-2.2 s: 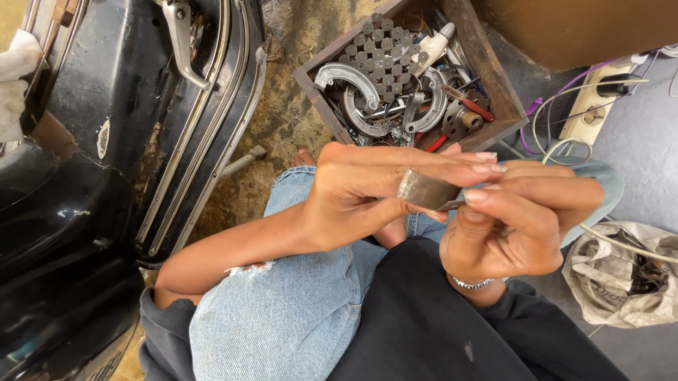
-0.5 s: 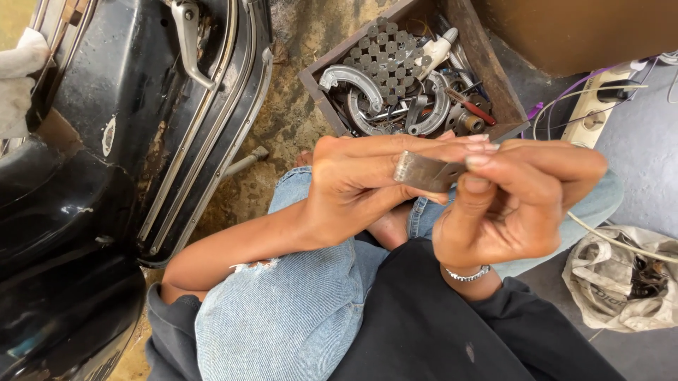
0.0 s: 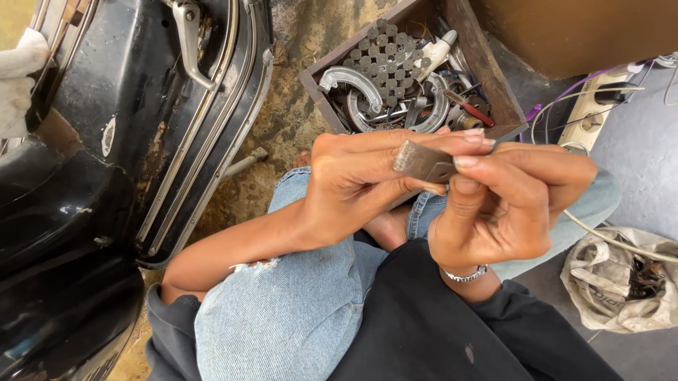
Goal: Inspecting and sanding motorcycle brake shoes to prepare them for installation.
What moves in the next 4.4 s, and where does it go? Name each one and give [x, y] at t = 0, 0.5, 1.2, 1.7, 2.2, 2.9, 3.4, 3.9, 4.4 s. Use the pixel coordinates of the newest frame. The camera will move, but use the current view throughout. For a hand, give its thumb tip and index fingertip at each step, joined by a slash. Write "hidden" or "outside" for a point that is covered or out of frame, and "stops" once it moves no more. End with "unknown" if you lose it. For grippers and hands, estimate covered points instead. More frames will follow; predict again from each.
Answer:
curved brake shoe with brown lining: [420, 163] [432, 163] stops
thin metal cutter blade: [447, 169] [467, 160] [453, 169] [455, 160] [446, 168] [449, 170] [450, 157] [449, 149] [443, 160]
left hand: [434, 188]/[449, 185] [433, 197]/[444, 190] [430, 196]/[439, 194] [428, 185]/[449, 177] [423, 176]/[451, 166] [424, 174]/[456, 165] [425, 177]/[451, 168] [422, 178]/[443, 170] [429, 185]/[446, 172]
right hand: [466, 167]/[467, 156] [485, 164]/[481, 150] [470, 168]/[473, 160] [471, 159]/[470, 152] [463, 163]/[465, 156] [469, 165]/[469, 157] [466, 149]/[463, 146] [463, 148]/[460, 141] [459, 156]/[460, 151]

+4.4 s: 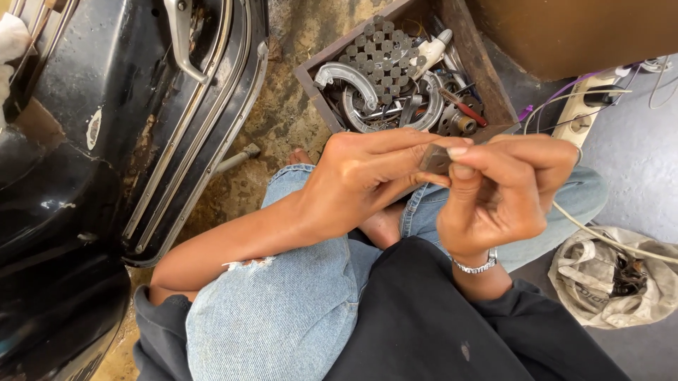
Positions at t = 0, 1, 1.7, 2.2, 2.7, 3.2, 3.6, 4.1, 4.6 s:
thin metal cutter blade: [446, 156] [446, 165] [453, 161] [484, 151] [467, 151] [460, 161] [454, 167] [452, 156] [446, 160]
left hand: [431, 181]/[449, 167] [428, 175]/[451, 156] [427, 182]/[451, 166] [427, 178]/[451, 168] [431, 183]/[449, 180] [430, 187]/[442, 192] [429, 183]/[440, 191] [429, 185]/[443, 179] [433, 177]/[452, 172]
right hand: [463, 151]/[463, 146] [460, 156]/[458, 152] [471, 156]/[470, 155] [466, 158]/[467, 161] [482, 151]/[476, 141] [474, 158]/[473, 153] [469, 161]/[469, 151] [470, 153]/[470, 142] [463, 157]/[461, 149]

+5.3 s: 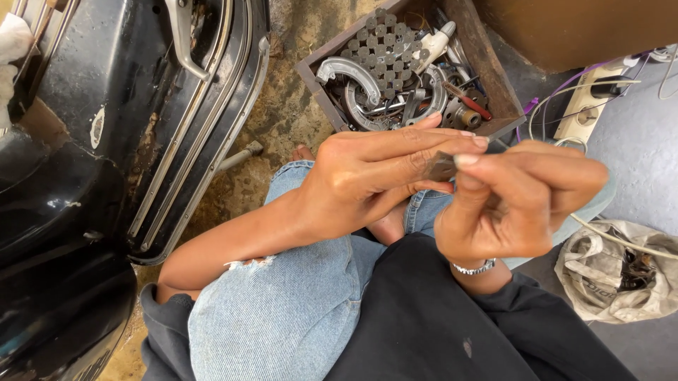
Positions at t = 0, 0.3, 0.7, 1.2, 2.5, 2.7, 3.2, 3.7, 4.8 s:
thin metal cutter blade: [450, 165] [449, 167] [462, 156] [445, 167] [435, 170] [457, 147] [465, 150] [459, 160] [452, 154]
right hand: [471, 158]/[472, 156] [471, 156]/[471, 157] [475, 149]/[472, 147] [462, 153]/[460, 151] [457, 143]/[456, 150] [469, 137]/[470, 138] [479, 138]/[477, 142] [476, 146]/[475, 149] [470, 145]/[469, 140]

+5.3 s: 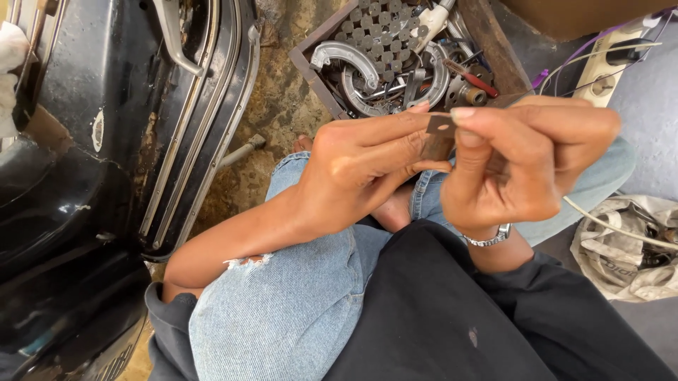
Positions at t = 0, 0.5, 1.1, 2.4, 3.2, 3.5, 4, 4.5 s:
curved brake shoe with brown lining: [438, 145] [442, 146] [440, 143] [440, 146] [449, 167] [448, 157] [446, 165] [431, 163]
thin metal cutter blade: [445, 125] [449, 127] [444, 127] [447, 129] [484, 151] [479, 147] [492, 162] [486, 165]
left hand: [418, 159]/[431, 150] [421, 166]/[439, 156] [422, 164]/[448, 145] [425, 166]/[435, 155] [435, 190]/[448, 183] [442, 190]/[454, 176] [442, 195]/[457, 187] [433, 188]/[444, 192]
right hand: [464, 114]/[460, 108] [464, 125]/[464, 114] [461, 123]/[456, 113] [466, 127]/[459, 120] [506, 146]/[500, 138] [496, 147]/[498, 133] [512, 157]/[523, 148] [510, 158]/[523, 151]

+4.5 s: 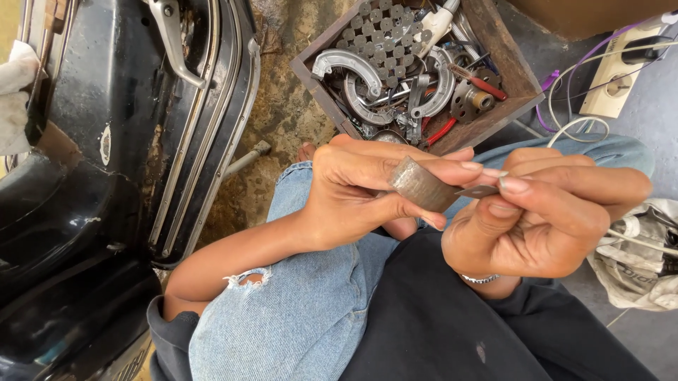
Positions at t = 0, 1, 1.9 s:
curved brake shoe with brown lining: [424, 186] [412, 183] [399, 174]
thin metal cutter blade: [480, 192] [453, 192] [425, 185]
left hand: [427, 211]/[437, 217] [423, 197]/[443, 171] [422, 187]/[431, 172]
right hand: [504, 187]/[518, 177] [479, 171]/[474, 187] [451, 170]/[448, 174]

